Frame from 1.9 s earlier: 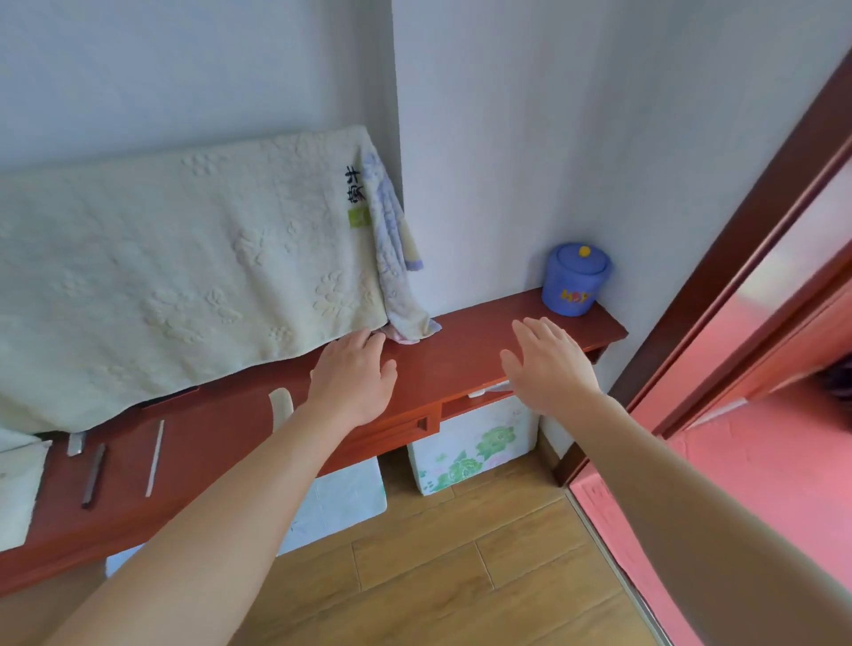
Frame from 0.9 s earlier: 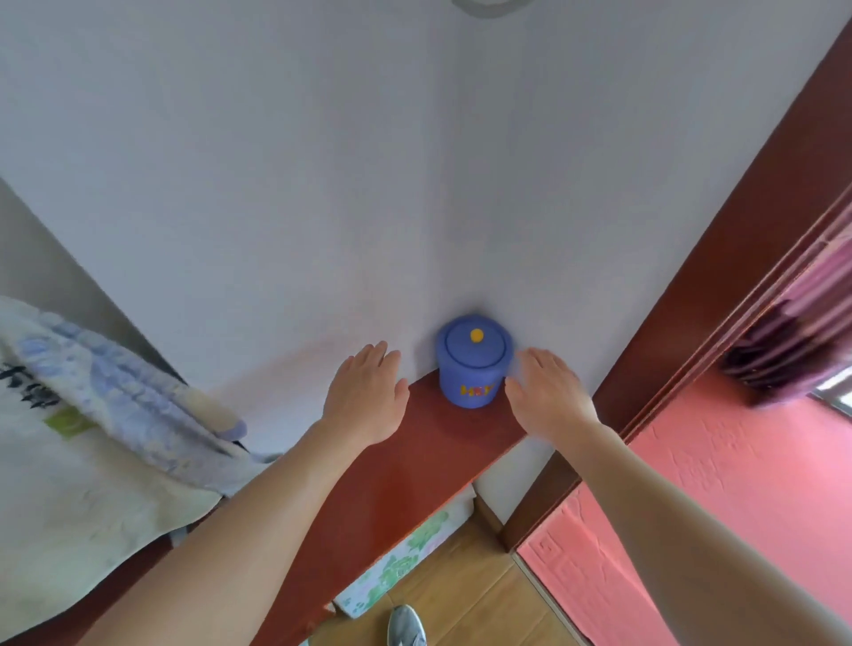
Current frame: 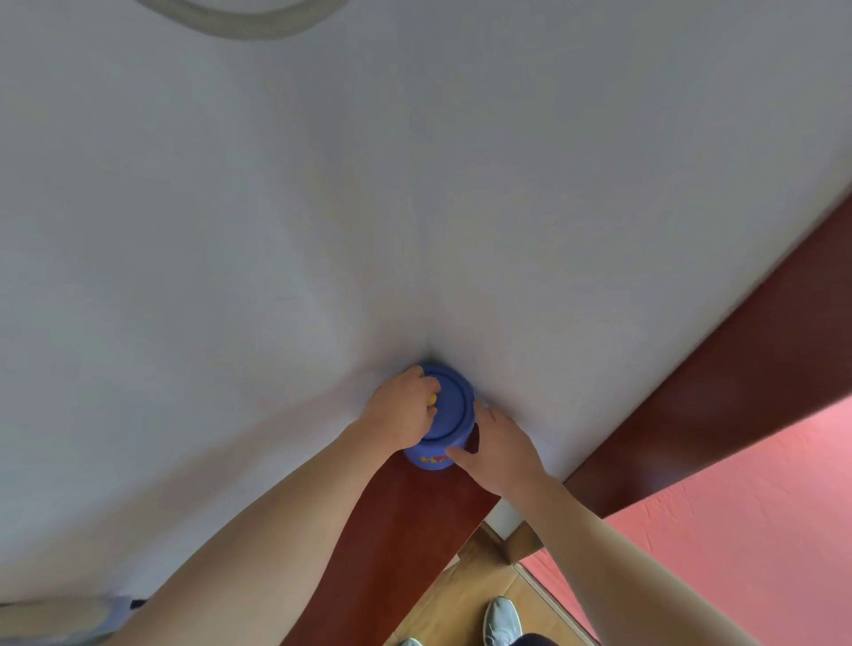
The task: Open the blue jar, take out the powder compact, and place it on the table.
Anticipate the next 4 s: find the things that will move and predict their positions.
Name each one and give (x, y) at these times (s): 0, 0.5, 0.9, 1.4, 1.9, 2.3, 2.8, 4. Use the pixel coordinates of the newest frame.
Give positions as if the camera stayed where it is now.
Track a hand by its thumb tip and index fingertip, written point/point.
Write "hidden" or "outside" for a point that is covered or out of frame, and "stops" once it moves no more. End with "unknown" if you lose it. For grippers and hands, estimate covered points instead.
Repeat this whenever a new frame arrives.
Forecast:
blue jar lid with yellow knob: (437, 404) (426, 399) (356, 499) (379, 500) (385, 483) stops
left hand: (431, 399)/(432, 393) (411, 391)/(416, 395) (342, 501)/(348, 491) (367, 493)/(372, 482) (376, 473)/(377, 471) (385, 439)/(383, 420) (420, 402)/(423, 393) (432, 412)/(429, 404)

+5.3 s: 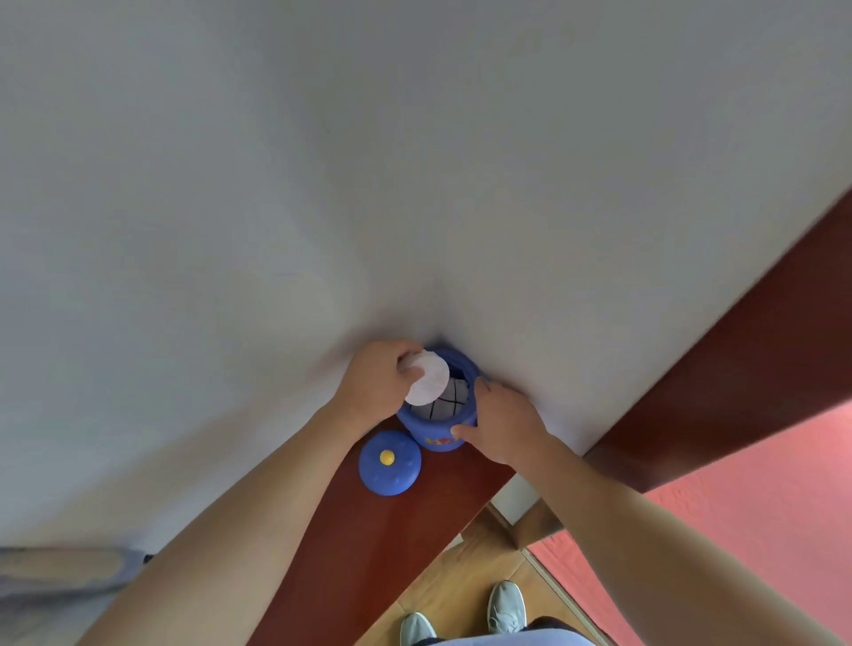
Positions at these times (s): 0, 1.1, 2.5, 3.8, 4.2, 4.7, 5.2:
blue jar lid with yellow knob: (389, 462) (389, 462) (389, 462) (372, 455) (407, 397) (434, 387) (441, 387)
round white powder compact: (423, 378) (334, 505) (339, 504) (353, 510) stops
left hand: (413, 369)/(419, 349) (318, 510)/(316, 496) (333, 495)/(319, 479) (366, 456)/(366, 445) (399, 396)/(397, 395) (423, 386)/(418, 395) (435, 384)/(426, 393)
right hand: (453, 422)/(473, 389) (453, 425)/(478, 376) (451, 427)/(477, 378) (452, 423)/(478, 372) (451, 423)/(475, 375) (449, 424)/(470, 380) (451, 422)/(475, 373)

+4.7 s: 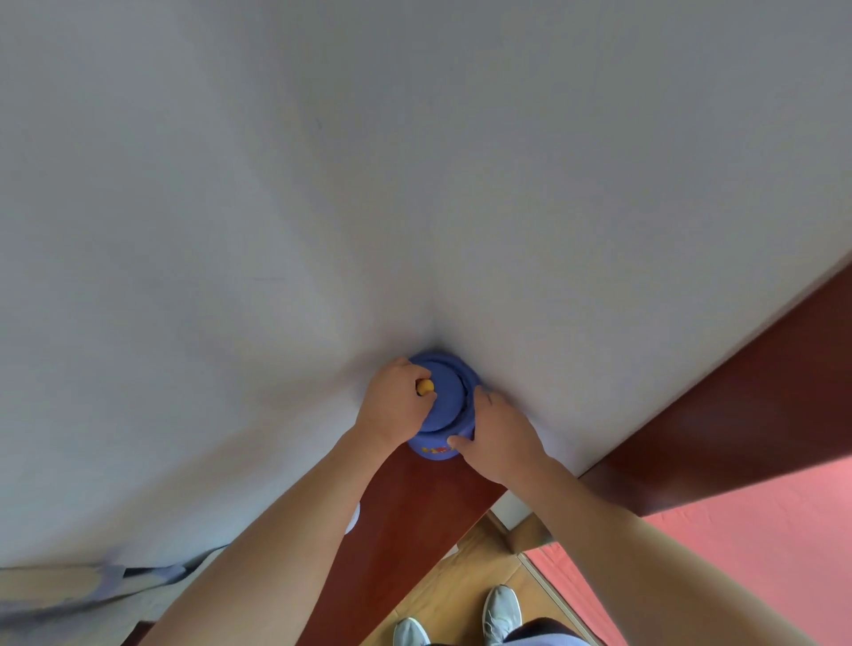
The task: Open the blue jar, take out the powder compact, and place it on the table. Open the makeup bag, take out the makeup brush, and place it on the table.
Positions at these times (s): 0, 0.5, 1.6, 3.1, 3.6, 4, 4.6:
left hand: (422, 392)/(417, 402) (434, 390)/(425, 400) (433, 390)/(425, 401) (416, 405)/(402, 374) (331, 516)/(316, 466) outside/(174, 622) outside
right hand: (448, 432)/(471, 387) (450, 431)/(476, 380) (449, 432)/(474, 380) (448, 432)/(470, 379) (453, 492)/(465, 435) (391, 580)/(397, 518) outside

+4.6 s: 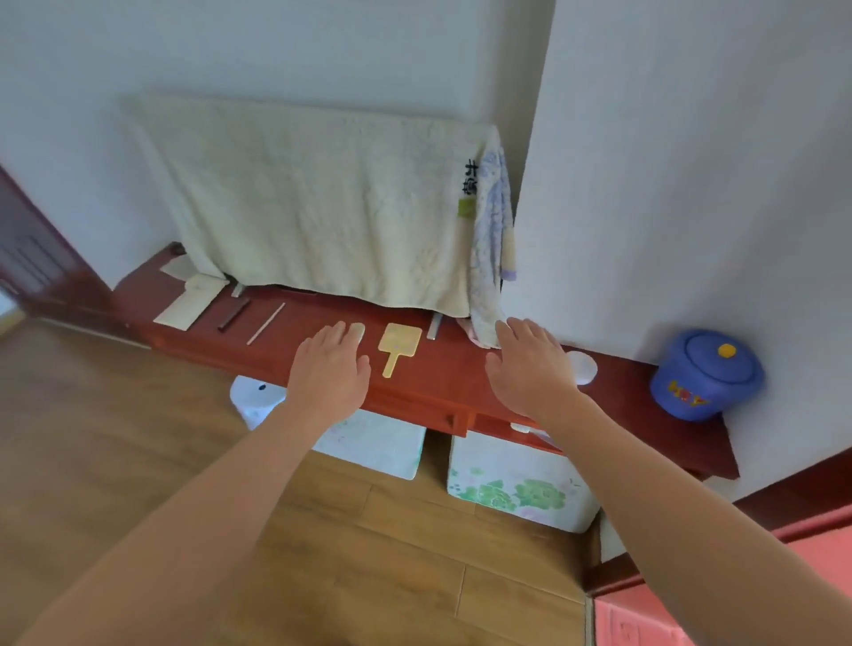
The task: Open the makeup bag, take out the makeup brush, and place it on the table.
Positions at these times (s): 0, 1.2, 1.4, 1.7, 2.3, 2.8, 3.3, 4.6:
cream makeup bag with snap flap: (190, 302) (190, 302) (190, 302) (190, 302) (190, 302) (190, 302) (187, 303) (128, 257)
left hand: (360, 359)/(354, 336) (7, 354)/outside (4, 339)/outside outside (85, 271)/(91, 256) (168, 289)/(168, 282) (178, 301)/(185, 297) (122, 260)/(137, 245)
right hand: (493, 349)/(498, 328) (162, 313)/(172, 299) (146, 303)/(157, 288) (133, 292)/(148, 283) (176, 273)/(192, 268) (198, 291)/(206, 277) (209, 300)/(204, 293) (157, 229)/(155, 233)

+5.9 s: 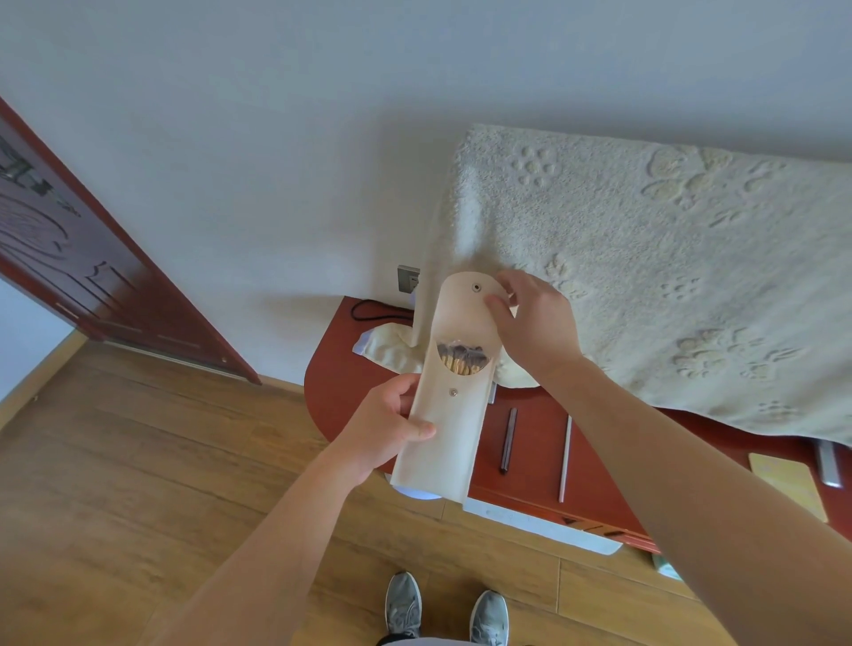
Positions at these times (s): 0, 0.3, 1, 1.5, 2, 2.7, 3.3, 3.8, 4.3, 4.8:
cream makeup bag with snap flap: (450, 402) (447, 398) (450, 405) (464, 412) (473, 402) (489, 402) (493, 398) (497, 396) (479, 404) (469, 404)
wide-tipped makeup brush in clear sleeve: hidden hidden (479, 359) (542, 338) (599, 380) (601, 471) (594, 468) (593, 477) stops
left hand: (430, 433)/(441, 390) (429, 427)/(440, 382) (432, 434)/(445, 388) (444, 437)/(460, 396) (461, 425)/(465, 385) (478, 429)/(483, 390) (483, 422)/(484, 384) (485, 421)/(488, 382) (463, 431)/(470, 387) (451, 431)/(460, 388)
right hand: (495, 297)/(496, 284) (494, 314)/(490, 305) (489, 356)/(486, 350) (591, 291)/(584, 295) (632, 345)/(630, 350) (617, 424)/(612, 424) (603, 419)/(604, 417) (575, 362)/(578, 347) (496, 356)/(498, 353) (499, 335)/(500, 341)

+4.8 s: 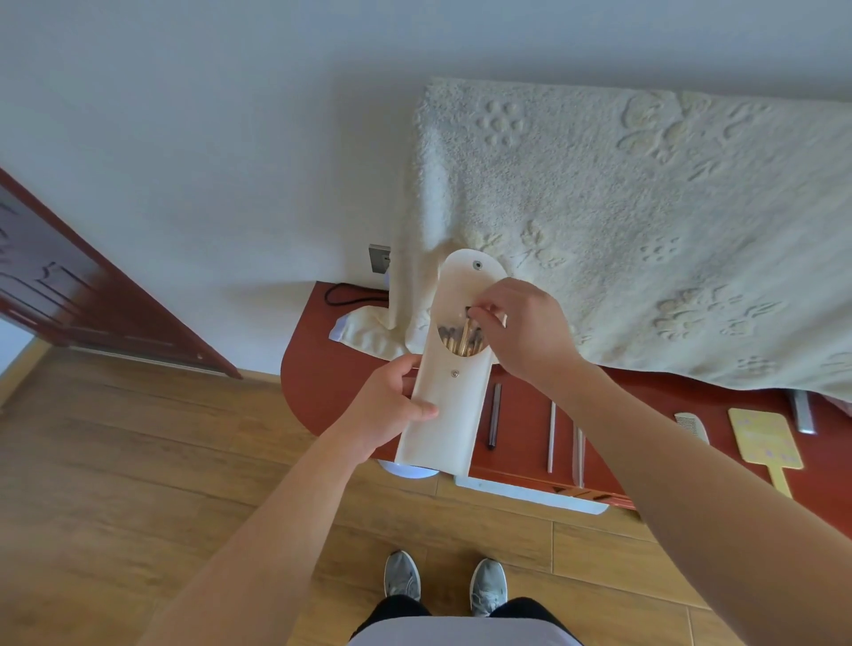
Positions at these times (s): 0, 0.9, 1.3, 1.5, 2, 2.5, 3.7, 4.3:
cream makeup bag with snap flap: (450, 385) (455, 386) (483, 388) (486, 385) (486, 380) (485, 378) (430, 394) (433, 389)
small-tipped makeup brush in clear sleeve: (465, 333) (603, 408) (626, 445) (613, 442) (610, 439) (605, 449) stops
left hand: (433, 414)/(440, 369) (442, 418)/(445, 372) (477, 419)/(473, 376) (483, 415)/(477, 370) (478, 407)/(476, 368) (476, 406)/(475, 366) (421, 408)/(434, 369) (443, 353)/(444, 354)
right hand: (477, 310)/(478, 317) (618, 340)/(608, 345) (629, 381)/(625, 390) (617, 391)/(610, 393) (607, 390)/(609, 396) (614, 382)/(613, 371) (483, 360)/(468, 354) (590, 405)/(582, 405)

